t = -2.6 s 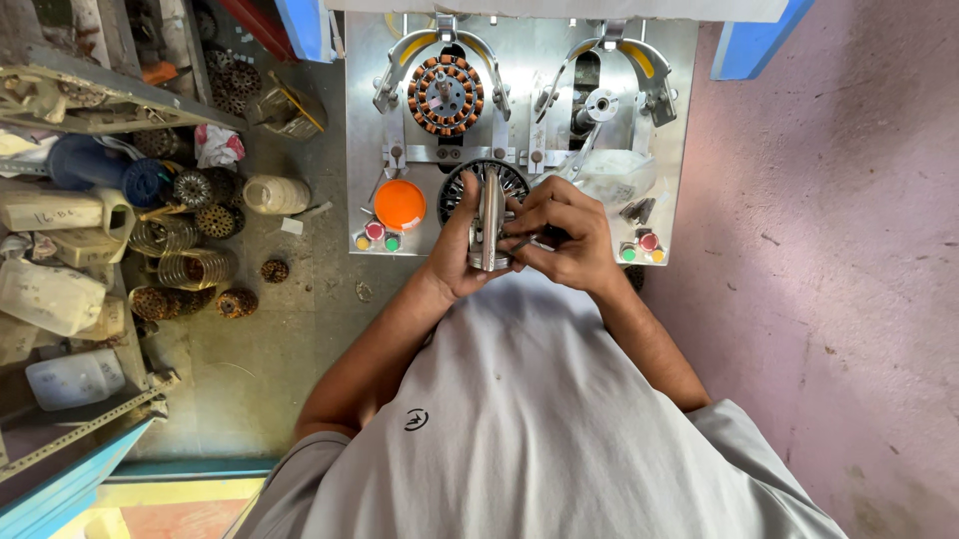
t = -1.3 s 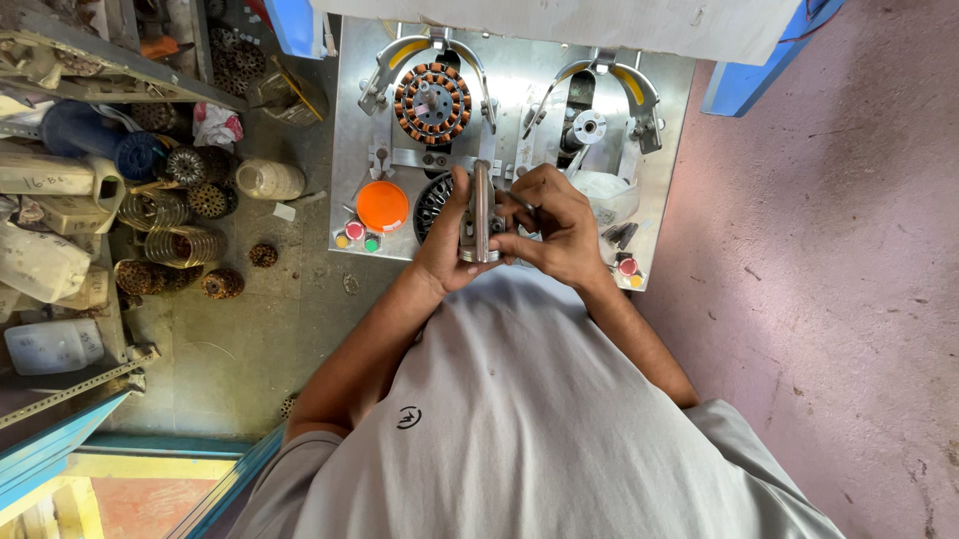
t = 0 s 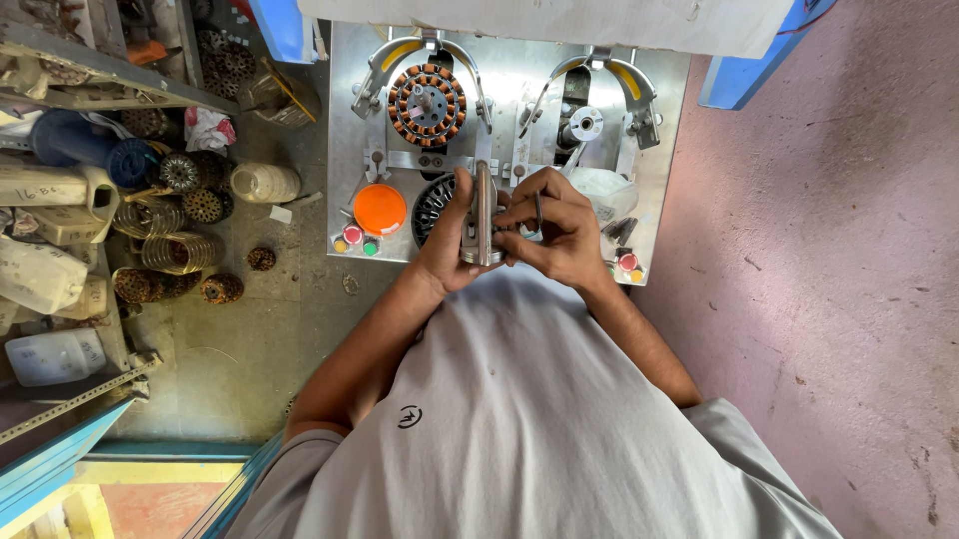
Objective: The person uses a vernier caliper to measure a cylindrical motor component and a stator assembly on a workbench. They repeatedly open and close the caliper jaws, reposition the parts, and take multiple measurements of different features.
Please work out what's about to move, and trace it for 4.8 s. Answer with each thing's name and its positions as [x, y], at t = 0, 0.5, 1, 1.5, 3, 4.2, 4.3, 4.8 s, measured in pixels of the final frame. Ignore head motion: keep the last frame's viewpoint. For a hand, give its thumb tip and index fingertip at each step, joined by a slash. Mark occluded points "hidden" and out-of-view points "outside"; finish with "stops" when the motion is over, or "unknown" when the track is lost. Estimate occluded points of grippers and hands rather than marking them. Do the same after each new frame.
left hand: [453, 176]/[508, 206] [452, 171]/[506, 205] [452, 177]/[508, 206] [453, 177]/[507, 205] [455, 180]/[506, 207] [461, 183]/[511, 200] [462, 189]/[509, 193] [471, 195]/[521, 200]
right hand: [496, 242]/[501, 214] [494, 244]/[503, 214] [497, 239]/[509, 223] [499, 241]/[504, 219] [499, 237]/[509, 222] [527, 222]/[532, 210] [544, 220]/[539, 211] [545, 223]/[536, 198]

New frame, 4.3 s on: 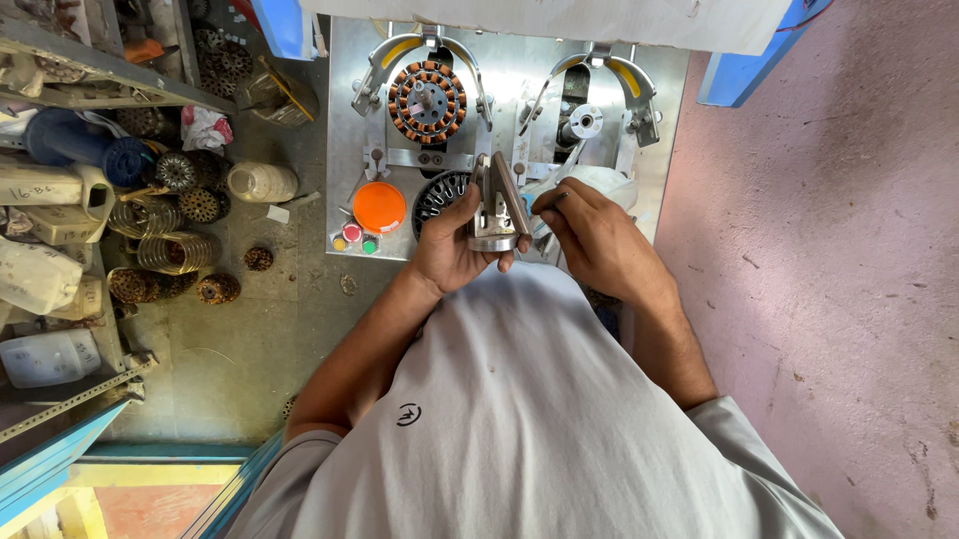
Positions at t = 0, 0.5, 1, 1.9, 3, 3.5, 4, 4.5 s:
steel fixture with two hinged arms: [494, 210] [502, 208] [503, 209] [491, 201] [466, 244] [464, 251] [445, 255] [442, 250]
left hand: [465, 184]/[511, 188] [474, 191]/[524, 196] [480, 189]/[524, 197] [511, 226]/[491, 186] [494, 276]/[467, 232] [488, 281]/[461, 239] [437, 263]/[451, 240] [436, 254]/[440, 240]
right hand: [547, 215]/[542, 206] [548, 218]/[539, 193] [548, 224]/[537, 213] [528, 207]/[519, 205] [505, 246]/[496, 238] [502, 255]/[493, 250] [481, 279]/[481, 277] [474, 273]/[471, 272]

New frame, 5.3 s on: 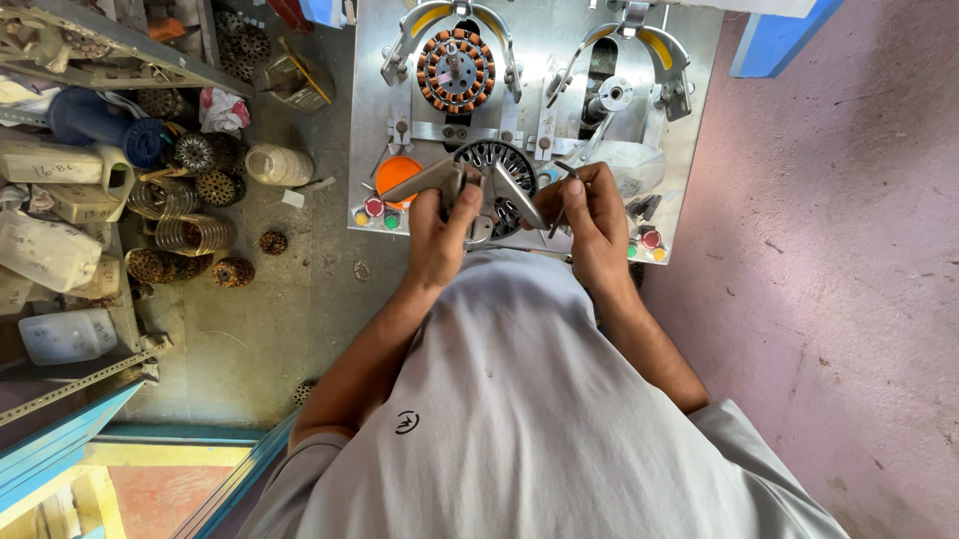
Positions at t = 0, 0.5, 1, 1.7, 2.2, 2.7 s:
steel fixture with two hinged arms: [477, 195] [528, 238] [532, 256] [490, 206] [489, 202] [489, 183]
dark hex key: [568, 180] [562, 152] [552, 122] [556, 134] [561, 133] hidden
left hand: [474, 189]/[480, 190] [538, 274]/[554, 249] [510, 265]/[548, 273] [454, 193]/[510, 196] [453, 192]/[509, 194] [461, 161]/[501, 167]
right hand: [575, 183]/[566, 194] [579, 151]/[572, 170] [558, 130]/[550, 132] [560, 161]/[560, 141] [561, 157]/[560, 137] [581, 215]/[577, 202]

